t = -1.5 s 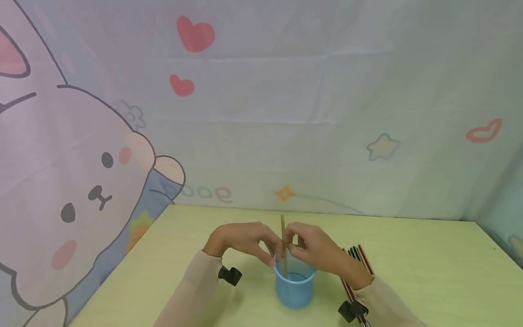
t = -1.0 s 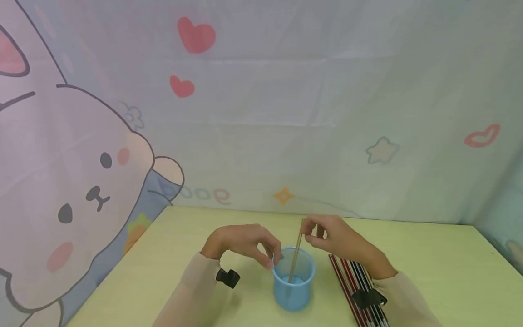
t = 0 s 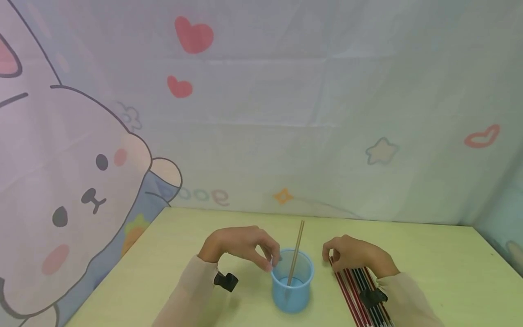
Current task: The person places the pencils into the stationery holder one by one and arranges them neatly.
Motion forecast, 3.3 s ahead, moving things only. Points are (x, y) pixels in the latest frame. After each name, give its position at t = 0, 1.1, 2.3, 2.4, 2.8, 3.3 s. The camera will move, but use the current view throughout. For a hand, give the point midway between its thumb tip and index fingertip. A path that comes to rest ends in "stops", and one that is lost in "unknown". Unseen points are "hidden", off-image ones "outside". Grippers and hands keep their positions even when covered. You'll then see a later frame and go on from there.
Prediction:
red striped pencil: (344, 294) (339, 282) (322, 222) (319, 223) (307, 246) (290, 259)
right hand: (323, 261) (312, 242) (322, 199) (318, 203) (300, 220) (285, 235)

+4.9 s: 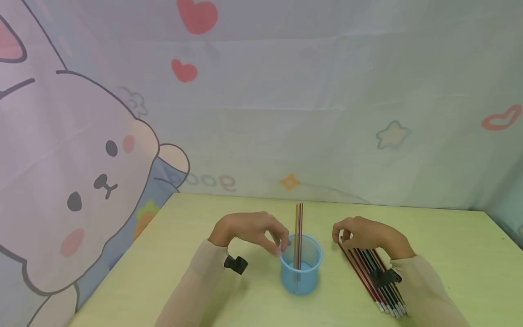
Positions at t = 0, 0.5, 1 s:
right hand: (332, 238) (332, 249) (329, 251)

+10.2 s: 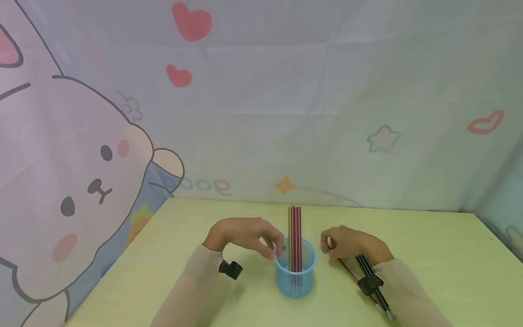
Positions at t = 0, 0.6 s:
red striped pencil: (357, 280) (354, 249)
right hand: (323, 246) (332, 211)

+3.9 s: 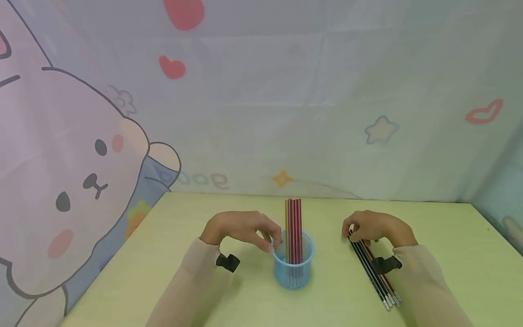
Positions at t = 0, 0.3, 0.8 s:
right hand: (339, 234) (338, 237) (329, 242)

